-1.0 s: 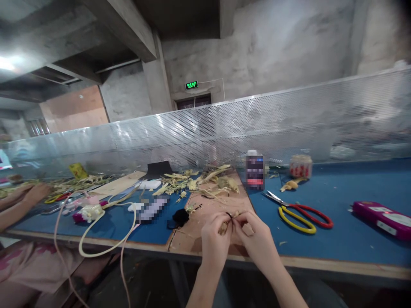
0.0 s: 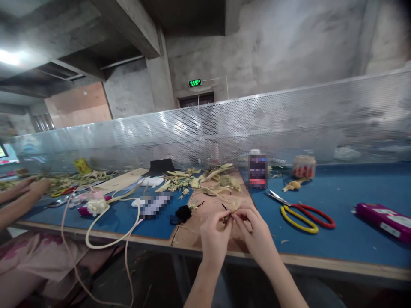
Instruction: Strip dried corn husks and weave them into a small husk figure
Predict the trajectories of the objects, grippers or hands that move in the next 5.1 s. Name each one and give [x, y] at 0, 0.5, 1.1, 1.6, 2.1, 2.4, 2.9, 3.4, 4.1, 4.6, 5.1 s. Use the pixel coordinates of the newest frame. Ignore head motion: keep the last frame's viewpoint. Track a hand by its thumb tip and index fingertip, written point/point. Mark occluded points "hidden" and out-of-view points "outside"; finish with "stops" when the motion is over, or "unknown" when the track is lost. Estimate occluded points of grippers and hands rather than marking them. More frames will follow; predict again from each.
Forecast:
small corn husk figure with black tie: [231, 213] [230, 220] [227, 221] [230, 225] [228, 224] [228, 223] [230, 227] [227, 225] [229, 224] [230, 225] [229, 228]
left hand: [230, 219]/[231, 213] [230, 219]/[230, 213] [227, 217]/[227, 216] [231, 223]/[232, 222] [229, 221]/[230, 220] [229, 221]/[229, 219] [230, 220]/[229, 220] [228, 219]/[227, 218] [231, 220]/[230, 221] [231, 219]/[230, 219] [233, 218]/[232, 216]
right hand: [237, 216]/[235, 218] [240, 217]/[234, 219] [239, 219]/[233, 221] [239, 230]/[227, 227] [243, 228]/[231, 227] [246, 228]/[235, 228] [241, 225]/[231, 217] [237, 224]/[230, 221] [235, 209]/[232, 210] [235, 218]/[234, 221] [239, 221]/[223, 214]

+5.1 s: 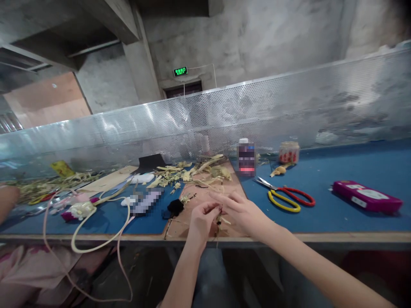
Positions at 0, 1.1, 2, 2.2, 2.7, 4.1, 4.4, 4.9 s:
small corn husk figure with black tie: [220, 217] [219, 211] [224, 208] [222, 207] [222, 212] [221, 221] [225, 224] [224, 225]
left hand: [223, 207]/[222, 205] [218, 204]/[214, 200] [219, 211]/[221, 208] [219, 212]/[221, 209] [214, 218]/[221, 218] [220, 210]/[209, 211] [222, 215]/[216, 217] [221, 216]/[215, 215]
right hand: [228, 209]/[213, 205] [233, 208]/[226, 213] [230, 207]/[226, 206] [226, 207]/[225, 208] [222, 203]/[222, 209] [231, 221]/[224, 220] [237, 218]/[229, 221] [232, 214]/[229, 216]

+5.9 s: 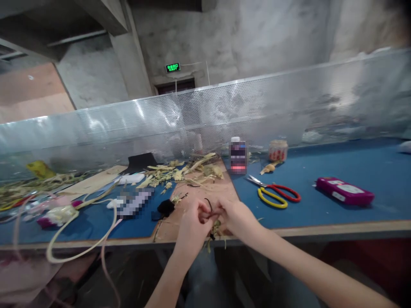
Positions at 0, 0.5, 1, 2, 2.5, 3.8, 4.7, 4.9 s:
small corn husk figure with black tie: [214, 224] [213, 211] [210, 213] [208, 220] [205, 228] [211, 220] [223, 216] [223, 211]
left hand: [214, 216]/[206, 213] [211, 206]/[205, 205] [210, 207]/[198, 205] [203, 209]/[203, 203] [203, 220]/[212, 211] [209, 208]/[190, 192] [218, 211]/[217, 196] [218, 218]/[216, 207]
right hand: [220, 212]/[217, 213] [216, 207]/[214, 202] [214, 202]/[204, 204] [214, 212]/[205, 207] [206, 218]/[203, 219] [218, 206]/[212, 209] [226, 210]/[223, 214] [228, 215]/[225, 220]

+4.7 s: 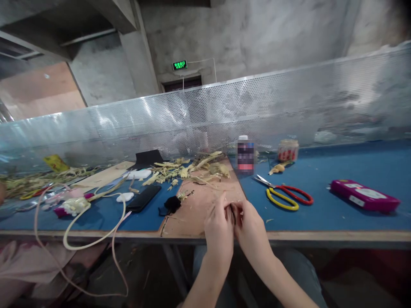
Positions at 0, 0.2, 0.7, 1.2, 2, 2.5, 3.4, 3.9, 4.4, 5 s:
left hand: [227, 209]/[226, 194] [226, 216]/[225, 205] [228, 215]/[227, 207] [236, 219]/[231, 208] [236, 218]/[237, 212] [238, 219]/[235, 211] [235, 218]/[233, 211] stops
right hand: [235, 209]/[232, 212] [237, 213]/[234, 219] [240, 214]/[235, 220] [242, 213]/[239, 219] [242, 211]/[240, 219] [241, 211]/[238, 218] [243, 205]/[241, 211] [235, 208]/[233, 214] [234, 210]/[235, 211] [239, 214]/[235, 218]

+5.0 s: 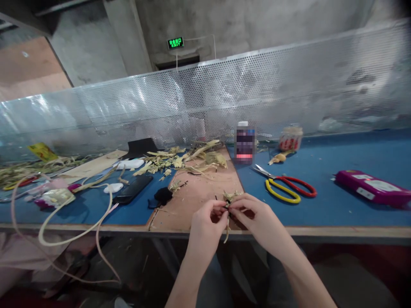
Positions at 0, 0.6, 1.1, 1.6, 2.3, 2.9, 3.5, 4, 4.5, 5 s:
left hand: [227, 213]/[228, 206] [226, 214]/[228, 203] [227, 216]/[232, 215] [222, 220]/[225, 217] [224, 213]/[226, 216] [228, 212]/[230, 214] [230, 216]/[229, 220] [231, 216]/[230, 219] [232, 216]/[230, 220] [225, 209]/[225, 212]

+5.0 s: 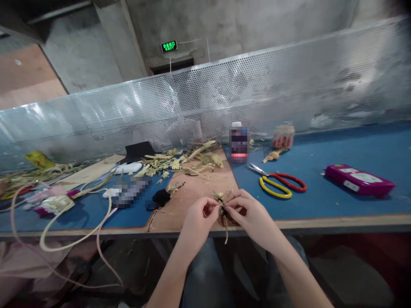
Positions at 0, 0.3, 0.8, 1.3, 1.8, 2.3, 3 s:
left hand: [219, 208]/[220, 210] [223, 215]/[221, 217] [223, 214]/[221, 218] [219, 214]/[220, 217] [210, 218]/[212, 220] [210, 220]/[209, 225] [209, 208]/[211, 207]

